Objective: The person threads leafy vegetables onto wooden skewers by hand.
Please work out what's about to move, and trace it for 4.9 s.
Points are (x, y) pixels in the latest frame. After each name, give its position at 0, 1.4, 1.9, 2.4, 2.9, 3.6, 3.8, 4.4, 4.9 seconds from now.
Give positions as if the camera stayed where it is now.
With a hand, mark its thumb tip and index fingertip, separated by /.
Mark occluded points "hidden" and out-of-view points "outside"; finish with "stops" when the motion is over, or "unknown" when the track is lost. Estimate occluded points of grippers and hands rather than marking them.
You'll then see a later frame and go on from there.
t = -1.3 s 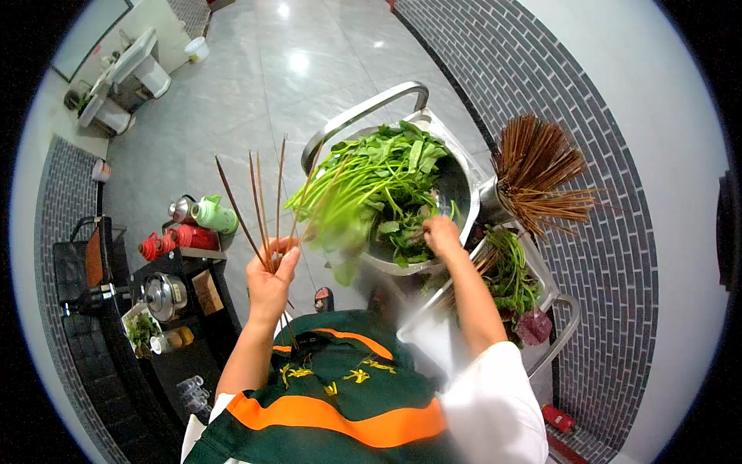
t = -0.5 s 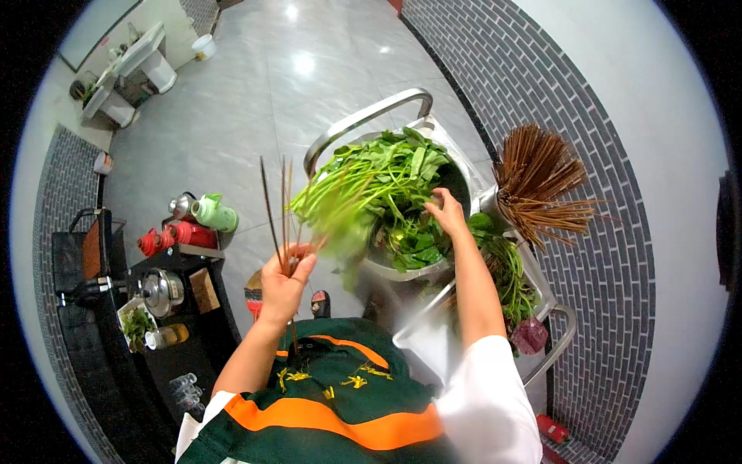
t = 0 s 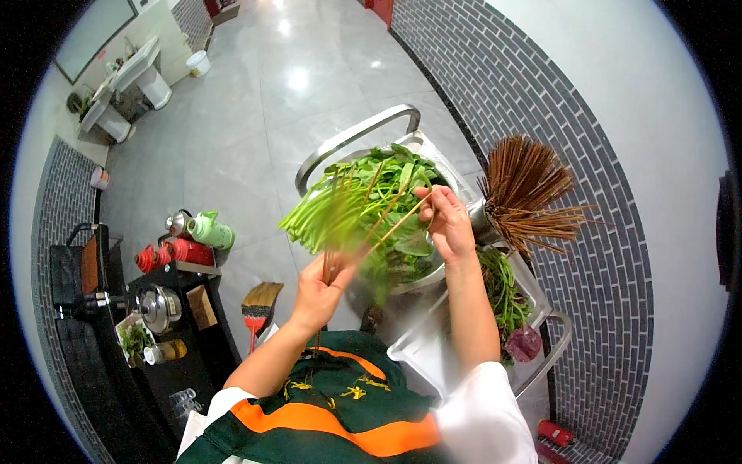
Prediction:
bunch of wooden skewers: (328, 264) (319, 270) (242, 247) (233, 254) (308, 271) (310, 279) (312, 281) (312, 279) (320, 277)
single wooden skewer: (388, 232) (369, 241) (295, 202) (281, 199) (370, 240) (375, 248) (378, 246) stops
leafy sprig with purple leaf: (403, 238) (399, 249) (310, 244) (295, 246) (354, 267) (366, 278) (369, 280) (371, 282) (379, 279)
leafy green sprig: hidden hidden (398, 250) (387, 253) (412, 241) (403, 262) (400, 265) (387, 276) (392, 280)
left hand: (354, 268)/(353, 260) (344, 273)/(341, 265) (270, 246)/(269, 237) (259, 249)/(258, 241) (334, 276)/(331, 267) (337, 284)/(336, 273) (338, 283)/(337, 277) (340, 278)/(340, 273) (352, 279)/(351, 273)
right hand: (438, 191)/(433, 190) (419, 201)/(410, 200) (407, 219)/(411, 218) (386, 236)/(388, 229) (444, 206)/(440, 193) (437, 206)/(429, 199) (430, 208)/(422, 201) (397, 228)/(389, 214) (397, 229)/(400, 209)

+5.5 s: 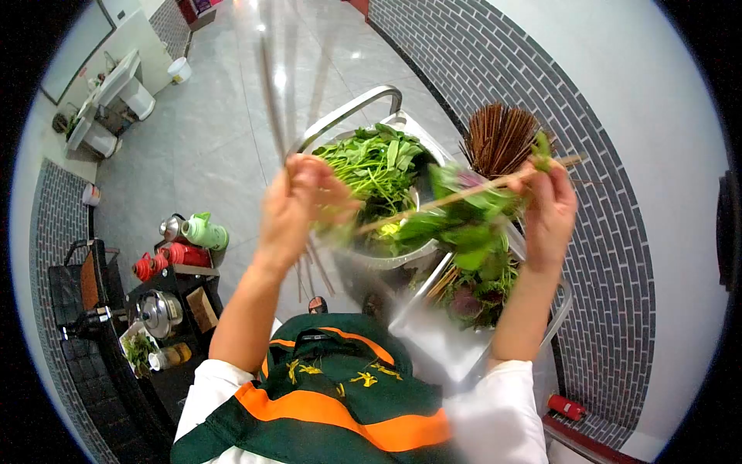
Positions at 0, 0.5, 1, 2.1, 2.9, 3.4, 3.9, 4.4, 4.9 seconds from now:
bunch of wooden skewers: (290, 174) (285, 257) (283, 251) (261, 256) (339, 241) (337, 240) (339, 236) (336, 239) (333, 243)
single wooden skewer: (464, 194) (534, 285) (484, 269) hidden hidden hidden hidden hidden hidden
leafy sprig with purple leaf: (466, 211) (538, 308) (501, 280) (494, 269) stops
leafy green sprig: (481, 223) (547, 312) (507, 287) (499, 274) stops
long-stemmed leafy sprig: hidden hidden hidden (407, 185) (394, 213) (394, 212) (395, 211) (389, 212) (384, 216)
left hand: (307, 162)/(329, 172) (290, 227)/(303, 233) (285, 229)/(298, 235) (272, 243)/(288, 237) (347, 255)/(351, 243) (344, 254)/(348, 241) (346, 251)/(350, 237) (343, 253)/(347, 238) (338, 256)/(343, 240)
right hand: (539, 172)/(534, 157) (567, 261)/(563, 258) (502, 230)/(504, 230) (433, 168)/(431, 163) (414, 178)/(406, 181) (412, 176)/(402, 177) (417, 171)/(403, 171) (414, 170)/(399, 173) (412, 172)/(400, 176)

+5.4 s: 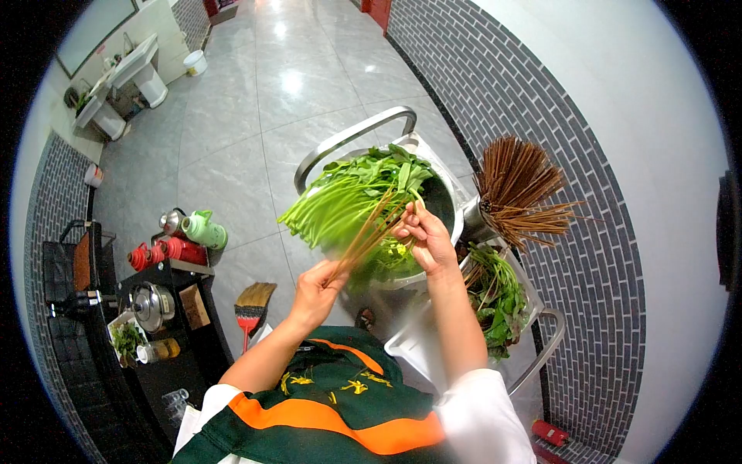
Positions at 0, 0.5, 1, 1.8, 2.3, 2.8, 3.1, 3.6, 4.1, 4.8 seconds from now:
bunch of wooden skewers: (342, 263) (343, 262) (341, 259) (347, 257) (346, 258) (342, 256) (329, 248) (296, 246) (272, 249) (367, 379)
single wooden skewer: (376, 242) (375, 242) (375, 240) (381, 240) (379, 241) (373, 237) (392, 253) (481, 312) (472, 326) hidden
long-stemmed leafy sprig: (392, 244) (398, 239) (406, 231) (396, 242) (392, 243) (394, 233) (426, 259) (510, 312) (499, 308) (499, 308)
left hand: (344, 276)/(350, 261) (347, 274)/(352, 259) (346, 272)/(352, 256) (354, 273)/(357, 257) (354, 274)/(359, 257) (357, 267)/(362, 250) (345, 241)/(357, 243) (307, 235)/(317, 240) (282, 240)/(298, 242) outside
right hand: (422, 203)/(409, 208) (419, 208)/(413, 207) (432, 197)/(428, 199) (435, 193)/(426, 197) (429, 196)/(419, 199) (416, 214)/(409, 204) (461, 237)/(457, 228) (531, 283)/(529, 281) (517, 272)/(526, 264) (397, 251)/(399, 240)

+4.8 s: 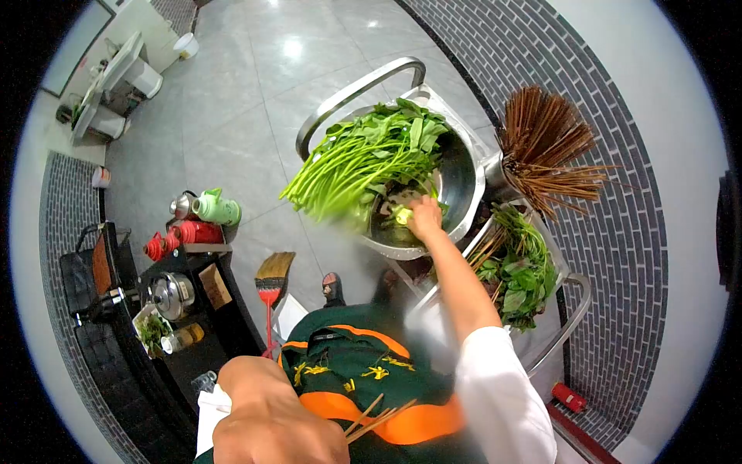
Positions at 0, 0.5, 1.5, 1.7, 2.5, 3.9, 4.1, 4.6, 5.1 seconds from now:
bunch of wooden skewers: (359, 427) (355, 426) (367, 201) (376, 206) (358, 232) (373, 230) (377, 229) (357, 228) (306, 255)
pale green lettuce piece: (402, 215) (438, 201) (415, 189) (424, 189) (438, 162) (424, 177) (417, 185) (397, 184) (348, 208)
left hand: outside outside (397, 197)/(392, 191) (395, 198)/(394, 195) (357, 247)/(357, 241) (371, 250)/(366, 246) (376, 248)/(371, 242) (362, 253)/(357, 247) (317, 274)/(311, 270)
right hand: (414, 215)/(415, 203) (448, 198)/(443, 190) (423, 196)/(426, 169) (418, 194)/(411, 180) (455, 163)/(442, 165) (435, 180)/(430, 183) (424, 190)/(420, 193) (423, 212)/(422, 210) (439, 190)/(449, 189)

